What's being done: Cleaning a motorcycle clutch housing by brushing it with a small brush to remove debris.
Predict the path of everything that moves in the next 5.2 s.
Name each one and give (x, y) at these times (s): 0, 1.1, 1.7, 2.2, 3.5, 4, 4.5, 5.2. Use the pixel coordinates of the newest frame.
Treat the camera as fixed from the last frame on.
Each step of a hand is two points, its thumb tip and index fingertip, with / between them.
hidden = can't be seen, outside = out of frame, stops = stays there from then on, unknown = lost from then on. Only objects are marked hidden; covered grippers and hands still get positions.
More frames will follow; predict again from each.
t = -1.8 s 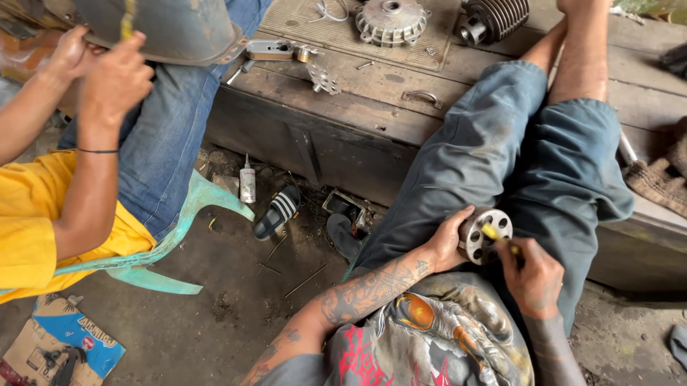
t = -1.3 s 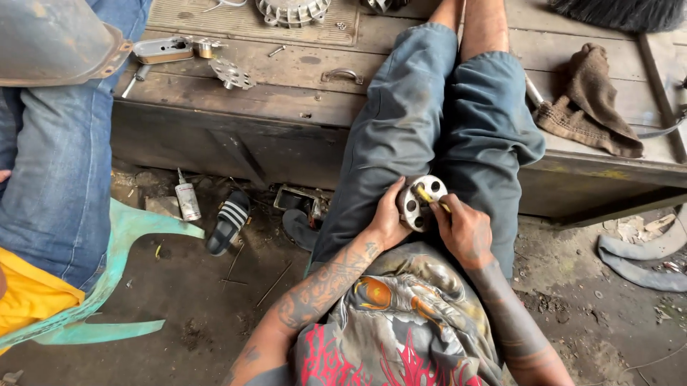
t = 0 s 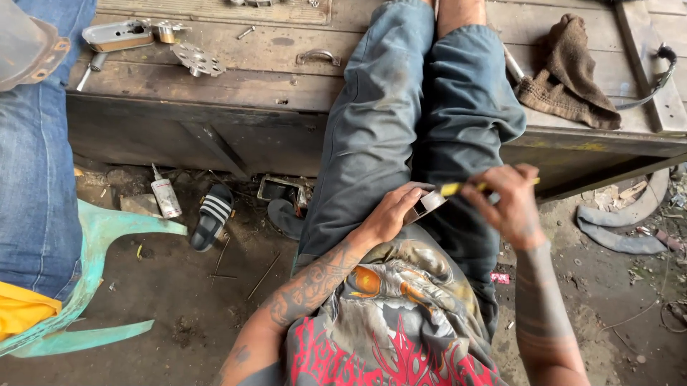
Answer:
round metal clutch housing: (426, 205) (425, 208) (428, 208) (426, 208) (423, 200) (404, 194) (412, 201) (414, 200)
small yellow-handled brush: (472, 187) (458, 205) (450, 214) (457, 204) (442, 249) (472, 194) (445, 199) (439, 201)
left hand: (418, 190)/(436, 197) (417, 190)/(432, 204) (417, 190)/(430, 205) (419, 189)/(433, 201) (386, 178)/(428, 175) (380, 175)/(408, 158) (414, 192)/(417, 164) (416, 193)/(419, 166)
right hand: (459, 193)/(469, 183) (464, 203)/(470, 209) (453, 215)/(465, 220) (463, 204)/(477, 213) (438, 225)/(430, 220) (482, 208)/(483, 193) (452, 208)/(452, 204) (450, 211)/(446, 207)

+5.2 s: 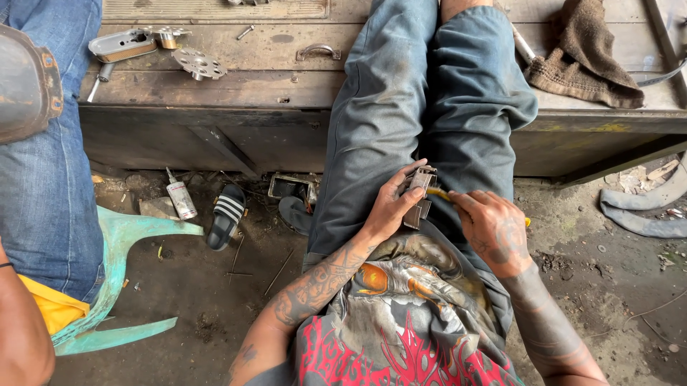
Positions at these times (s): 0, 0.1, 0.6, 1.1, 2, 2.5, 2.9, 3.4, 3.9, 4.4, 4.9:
small yellow-handled brush: (447, 195) (446, 198) (440, 201) (440, 200) (418, 224) (415, 198) (434, 199) (440, 205) (453, 193) (433, 206) (452, 191)
left hand: (421, 189)/(424, 161) (427, 196)/(428, 164) (409, 202)/(414, 158) (409, 200)/(417, 161) (385, 177)/(419, 159) (379, 170)/(413, 155) (395, 176)/(436, 169) (408, 171)/(420, 179) (416, 179)/(444, 168) (413, 179)/(441, 165) (411, 169)/(436, 168)
right hand: (458, 205)/(454, 202) (458, 207)/(454, 202) (459, 213)/(455, 207) (460, 212)/(453, 205) (436, 228)/(430, 221) (439, 214)/(425, 202) (465, 214)/(444, 194) (457, 206)/(452, 195) (471, 195)/(465, 180) (446, 210)/(438, 203) (465, 197)/(463, 188)

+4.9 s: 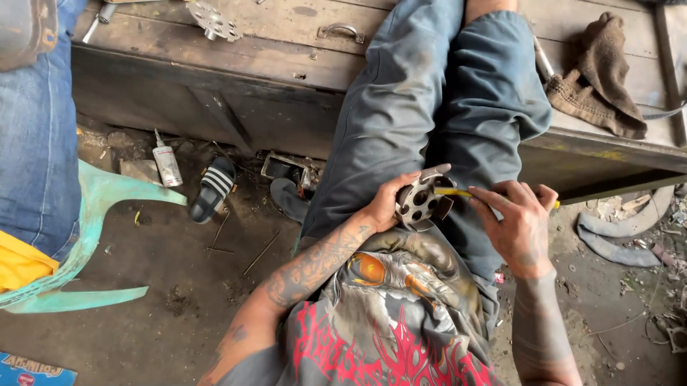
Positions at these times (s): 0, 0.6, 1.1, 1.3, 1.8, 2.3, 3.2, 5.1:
round metal clutch housing: (424, 202) (424, 200) (426, 195) (423, 197) (421, 188) (415, 182) (410, 176) (419, 178)
small yellow-handled brush: (459, 193) (458, 195) (427, 214) (441, 199) (421, 189) (415, 185) (422, 184) (458, 203)
left hand: (423, 166)/(446, 169) (421, 166)/(445, 166) (413, 162)/(445, 164) (410, 158)/(444, 164) (392, 140)/(433, 155) (379, 134)/(427, 149) (380, 141)/(403, 139) (393, 151)/(414, 149)
right hand: (472, 201)/(471, 192) (465, 201)/(469, 191) (434, 219)/(432, 213) (450, 207)/(448, 196) (436, 199)/(429, 190) (432, 201)/(428, 193) (440, 214)/(431, 194) (492, 214)/(479, 197)

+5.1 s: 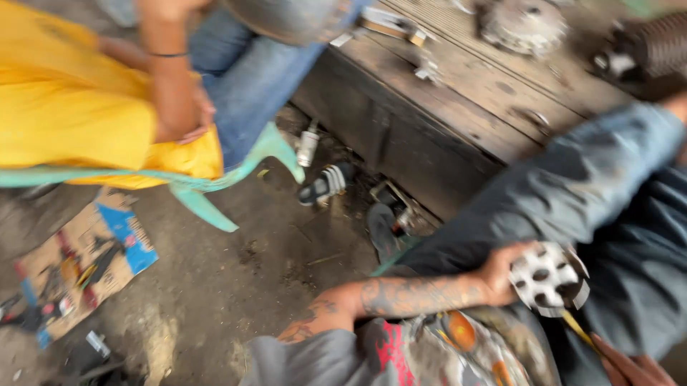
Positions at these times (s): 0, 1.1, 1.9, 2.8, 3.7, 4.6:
round metal clutch housing: (549, 279) (537, 268) (557, 274) (552, 288) (543, 279) (544, 277)
small yellow-handled brush: (577, 328) (549, 293) (528, 287) (561, 284) (570, 282) (582, 293)
left hand: (534, 241)/(559, 250) (514, 240)/(539, 227) (550, 228)/(561, 231) (529, 231)/(574, 259) (525, 237)/(549, 244) (527, 235)/(559, 244)
right hand: (617, 363)/(608, 336) (548, 325)/(545, 305) (546, 330)/(533, 304) (579, 314)/(567, 303) (577, 315)/(572, 296) (580, 317)/(581, 302)

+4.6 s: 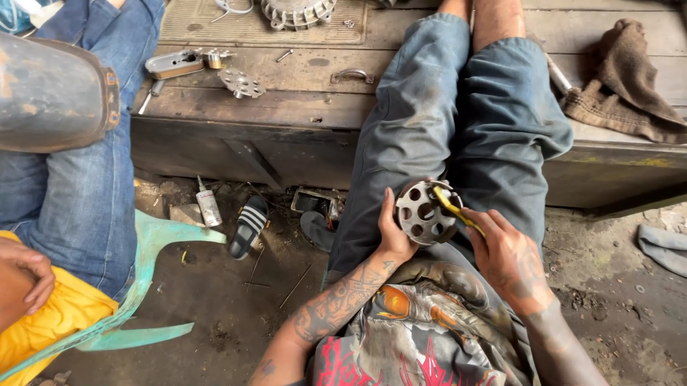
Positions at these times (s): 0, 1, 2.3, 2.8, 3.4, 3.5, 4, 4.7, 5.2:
round metal clutch housing: (427, 211) (431, 212) (436, 213) (432, 211) (437, 211) (442, 216) (437, 214) (416, 204) (435, 194)
small yellow-handled brush: (454, 209) (444, 246) (470, 226) (459, 222) (460, 229) (452, 224) (449, 235) (436, 229) (458, 230)
left hand: (393, 187)/(423, 176) (411, 202)/(427, 174) (419, 200)/(429, 180) (412, 192)/(420, 176) (422, 193)/(430, 179) (429, 196)/(437, 183) (422, 195)/(429, 181) (403, 195)/(403, 174) (421, 185)/(419, 167)
right hand: (463, 231)/(459, 217) (444, 233)/(441, 216) (489, 243)/(487, 229) (484, 233)/(477, 227) (486, 243)/(476, 229) (481, 242)/(471, 227) (479, 248)/(467, 233) (447, 260)/(446, 241) (471, 258)/(473, 237)

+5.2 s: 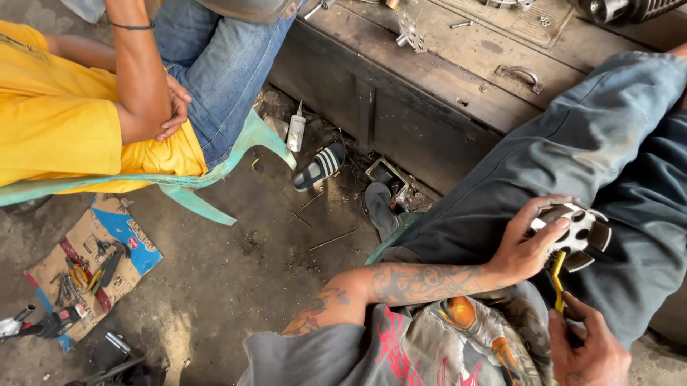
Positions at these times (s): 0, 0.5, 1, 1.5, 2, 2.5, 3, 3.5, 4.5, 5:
round metal clutch housing: (570, 236) (568, 236) (573, 249) (555, 235) (547, 229) (549, 248) (543, 224) (543, 223) (563, 253) (558, 258)
small yellow-handled brush: (557, 281) (614, 283) (626, 261) (579, 255) (580, 262) (554, 272) (540, 263) (536, 248) (567, 262) (578, 263)
left hand: (562, 219)/(567, 201) (545, 210)/(555, 194) (532, 205)/(598, 218) (539, 211)/(579, 200) (531, 209)/(568, 195) (533, 225)/(561, 222) (523, 197)/(556, 188) (523, 203)/(550, 185) (556, 207)/(588, 229) (552, 217)/(586, 235)
right hand: (556, 315)/(569, 297) (605, 289)/(629, 270) (600, 258)/(617, 257) (590, 271)/(590, 257) (593, 284)/(591, 273) (562, 292)/(562, 283) (544, 284)/(545, 279) (533, 275)/(537, 269) (571, 270)/(571, 262) (585, 274)/(588, 266)

